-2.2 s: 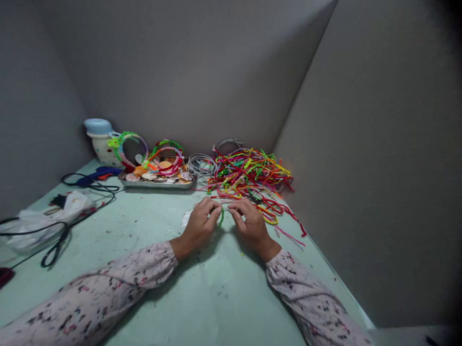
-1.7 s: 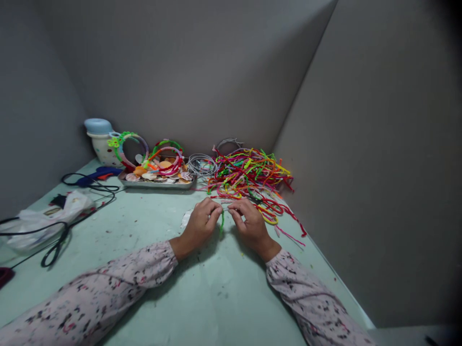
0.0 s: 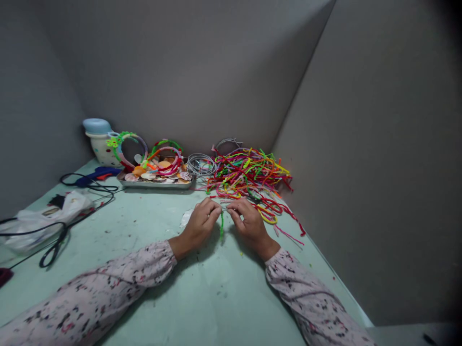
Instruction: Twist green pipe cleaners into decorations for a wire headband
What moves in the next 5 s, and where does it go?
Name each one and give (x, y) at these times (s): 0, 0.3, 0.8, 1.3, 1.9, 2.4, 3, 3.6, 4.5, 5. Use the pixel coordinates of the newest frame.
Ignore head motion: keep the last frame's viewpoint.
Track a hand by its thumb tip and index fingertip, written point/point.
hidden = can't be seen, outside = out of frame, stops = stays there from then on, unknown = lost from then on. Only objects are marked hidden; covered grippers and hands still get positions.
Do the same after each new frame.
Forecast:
green pipe cleaner: (222, 218) (220, 213) (223, 215) (224, 215) (225, 214) (225, 212) (225, 211) (223, 208) (224, 202) (227, 203)

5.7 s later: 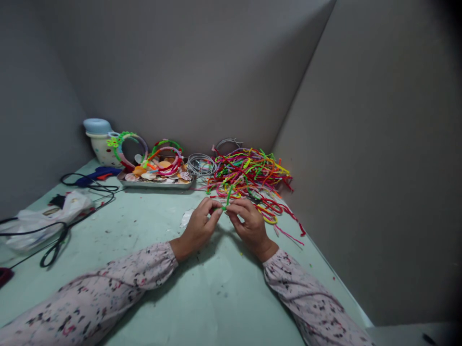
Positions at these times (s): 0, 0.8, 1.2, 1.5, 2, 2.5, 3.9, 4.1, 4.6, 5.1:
green pipe cleaner: (227, 203) (227, 203) (226, 203) (226, 204) (225, 205) (225, 211) (226, 216) stops

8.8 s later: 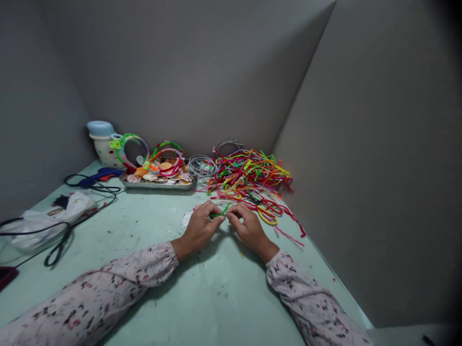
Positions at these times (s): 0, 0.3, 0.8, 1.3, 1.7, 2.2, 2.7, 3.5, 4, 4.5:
left hand: (223, 216)/(221, 219) (223, 213)/(224, 208) (221, 209)/(222, 211) (222, 210)/(225, 212) stops

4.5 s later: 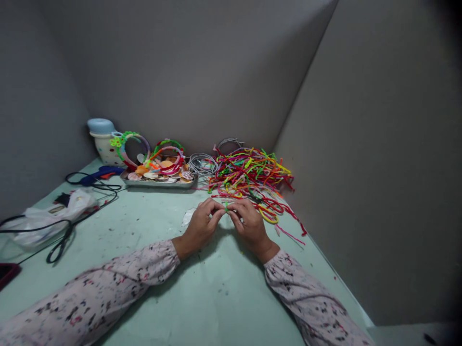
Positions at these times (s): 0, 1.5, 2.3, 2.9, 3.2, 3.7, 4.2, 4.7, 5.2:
green pipe cleaner: (227, 209) (227, 214) (229, 217) (228, 215) (229, 216) (226, 214) (225, 217) (225, 220) (225, 221)

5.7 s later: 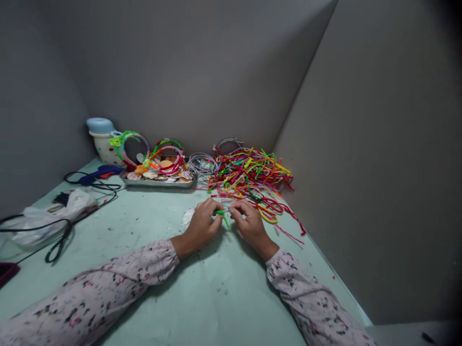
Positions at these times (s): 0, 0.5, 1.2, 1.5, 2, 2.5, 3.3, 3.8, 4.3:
green pipe cleaner: (223, 215) (225, 214) (225, 214) (225, 213) (225, 213) (225, 211) (225, 209) (223, 207) (226, 205)

